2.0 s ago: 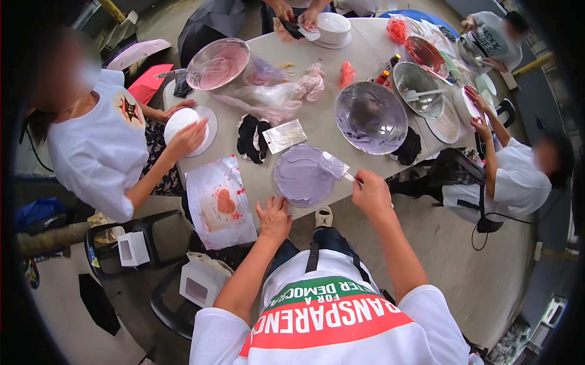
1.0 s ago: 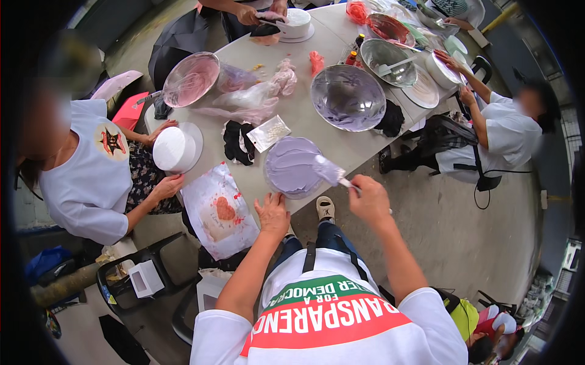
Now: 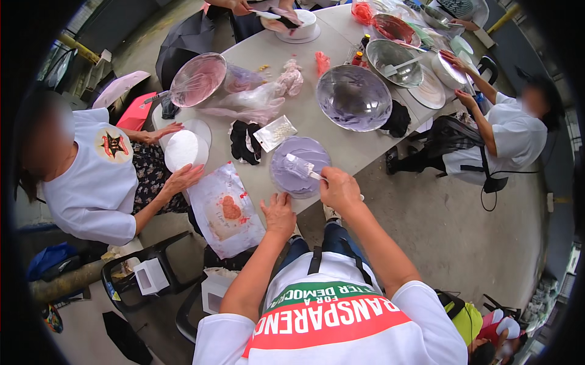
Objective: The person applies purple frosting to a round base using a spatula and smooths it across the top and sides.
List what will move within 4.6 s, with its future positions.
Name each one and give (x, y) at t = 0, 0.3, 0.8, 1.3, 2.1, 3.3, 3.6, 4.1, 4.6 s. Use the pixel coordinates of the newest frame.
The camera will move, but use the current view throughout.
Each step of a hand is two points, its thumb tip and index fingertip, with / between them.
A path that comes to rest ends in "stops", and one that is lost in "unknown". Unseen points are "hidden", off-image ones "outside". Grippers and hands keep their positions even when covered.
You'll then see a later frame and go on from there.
white spatula with purple frosting: (313, 174) (353, 179) (320, 165) (320, 159) (333, 160) (345, 187) (333, 174) (329, 178) (335, 174)
round purple-frosted cake on its board: (300, 166) (300, 167) (298, 168) (298, 169) (298, 171) (288, 172) (291, 170) (289, 173) (287, 177)
left hand: (292, 215)/(288, 195) (292, 215)/(288, 195) (294, 215)/(288, 196) (295, 215)/(287, 197) (296, 216)/(287, 199) (285, 207)/(282, 201) (287, 205)/(285, 202) (287, 206)/(284, 204) (285, 209)/(282, 206)
right hand: (326, 181)/(328, 178) (360, 186)/(362, 184) (331, 168)/(331, 166) (330, 160)/(330, 157) (341, 165)/(342, 165) (348, 195)/(347, 199) (338, 182)/(338, 185) (335, 184)/(336, 189) (339, 176)/(342, 180)

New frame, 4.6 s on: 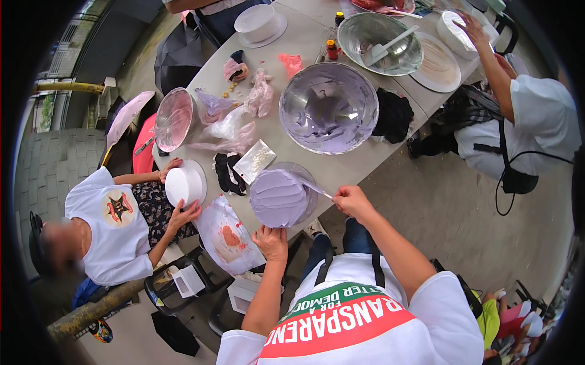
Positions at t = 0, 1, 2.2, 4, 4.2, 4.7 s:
white spatula with purple frosting: (324, 194) (329, 216) (312, 183) (285, 194) (309, 191) (289, 195)
left hand: (283, 229)/(279, 226) (282, 227)/(278, 225) (289, 225)/(285, 226) (295, 231)/(288, 218) stops
right hand: (329, 196)/(333, 200) (334, 220)/(335, 224) (320, 193)/(323, 195) (300, 200)/(303, 199) (316, 195)/(319, 194) (302, 199)/(303, 196)

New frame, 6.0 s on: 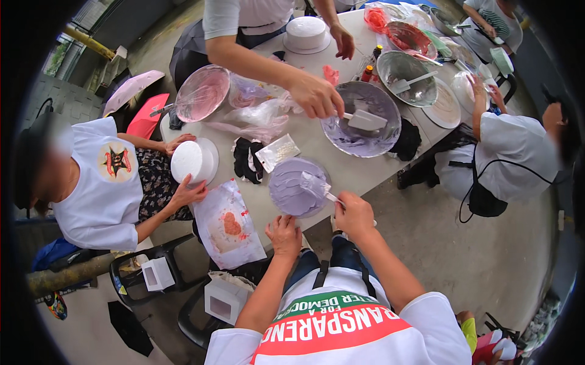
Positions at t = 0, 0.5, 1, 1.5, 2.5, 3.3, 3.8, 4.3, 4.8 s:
white spatula with purple frosting: (329, 196) (400, 163) (370, 133) (371, 110) (321, 191) (336, 196) (347, 195) (341, 197) (341, 210)
steel bowl of purple frosting: (361, 120) (360, 119) (332, 91) (330, 81) stops
right hand: (338, 203)/(342, 202) (401, 157)/(390, 158) (369, 127)/(360, 128) (367, 109)/(361, 107) (335, 200)/(327, 193) (343, 203)/(338, 196) (356, 205)/(352, 199) (348, 203)/(344, 198) (349, 216)/(344, 212)

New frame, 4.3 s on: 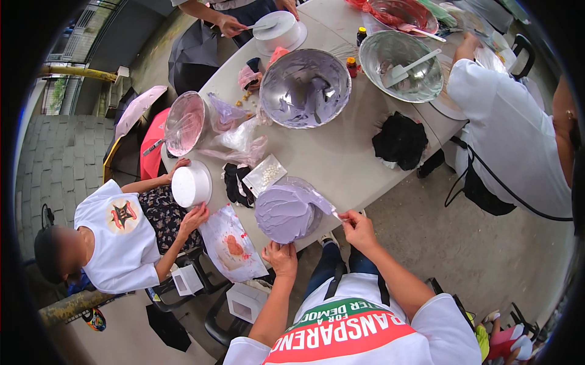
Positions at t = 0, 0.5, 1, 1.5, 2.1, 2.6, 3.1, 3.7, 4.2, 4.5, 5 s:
white spatula with purple frosting: (335, 214) (336, 227) (333, 221) (328, 232) (342, 215) (285, 221) (318, 216) (320, 220) (319, 213) (322, 215) (330, 223)
left hand: (291, 245)/(289, 242) (290, 245)/(286, 240) (291, 245)/(287, 240) (298, 240)/(295, 239) (301, 245)/(296, 238) (300, 248)/(292, 234) (297, 249)/(291, 235) (296, 249)/(290, 236) (298, 251)/(290, 237) stops
right hand: (343, 221)/(338, 215) (345, 232)/(340, 229) (343, 227)/(337, 224) (338, 236)/(333, 232) (349, 228)/(346, 223) (296, 229)/(292, 224) (328, 228)/(323, 221) (332, 230)/(328, 224) (327, 221)/(324, 217) (330, 223)/(327, 219) (339, 228)/(337, 227)

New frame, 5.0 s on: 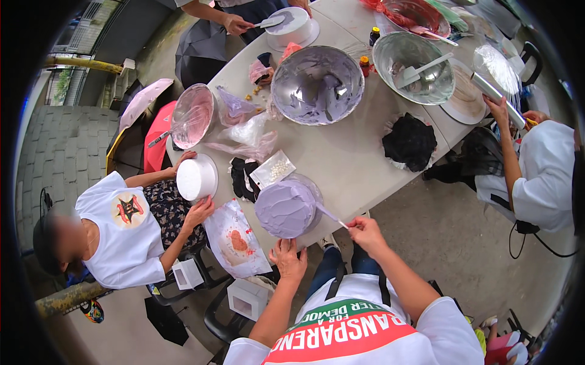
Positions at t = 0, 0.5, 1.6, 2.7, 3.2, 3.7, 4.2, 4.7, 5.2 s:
white spatula with purple frosting: (338, 221) (340, 212) (340, 217) (292, 216) (317, 233) (319, 234) (316, 228) (300, 226) (320, 221)
round purple-frosted cake on its board: (288, 207) (289, 208) (289, 205) (296, 200) (296, 199) (297, 199) (297, 200) (302, 204) (302, 205)
left hand: (305, 250)/(294, 237) (306, 251)/(295, 239) (307, 250)/(296, 235) (294, 244)/(287, 228) (291, 243)/(286, 227) (287, 236)/(285, 227) (294, 231)/(291, 229) (306, 246)/(304, 237) (305, 240)/(302, 237)
right hand: (347, 227)/(344, 226) (349, 216)/(346, 215) (347, 227)/(343, 225) (301, 226)/(300, 220) (320, 246)/(321, 239) (325, 247)/(324, 242) (324, 241)/(322, 235) (314, 237)/(311, 232) (334, 231)/(330, 225)

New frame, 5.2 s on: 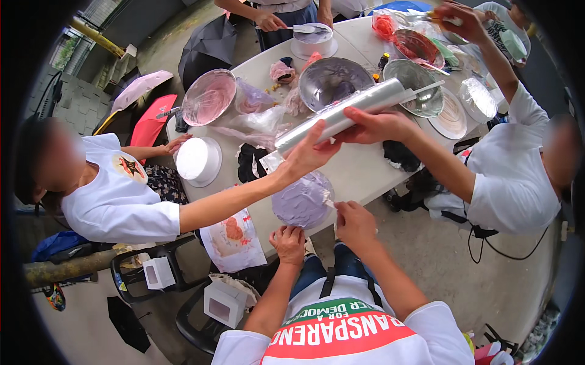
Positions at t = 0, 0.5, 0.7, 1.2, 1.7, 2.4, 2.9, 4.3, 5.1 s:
white spatula with purple frosting: (330, 203) (336, 198) (335, 202) (342, 215) (339, 194) (335, 185) (341, 181) (307, 196) (313, 210)
round purple-frosted cake on its board: (303, 198) (299, 200) (298, 200) (296, 201) (295, 205) (296, 209) (297, 209) (303, 189) (305, 189)
left hand: (302, 233)/(300, 229) (299, 234)/(297, 231) (299, 235)/(297, 231) (297, 236)/(294, 233) (297, 240)/(293, 238) (298, 243)/(295, 240) (298, 242)/(294, 238) (302, 237)/(300, 220) (302, 240)/(299, 222)
right hand: (343, 213)/(340, 206) (346, 206)/(344, 202) (341, 210)/(339, 208) (354, 224)/(352, 223) (351, 199)/(349, 199) (348, 189)/(344, 189) (354, 186)/(352, 186) (317, 204)/(319, 203) (325, 216)/(328, 217)

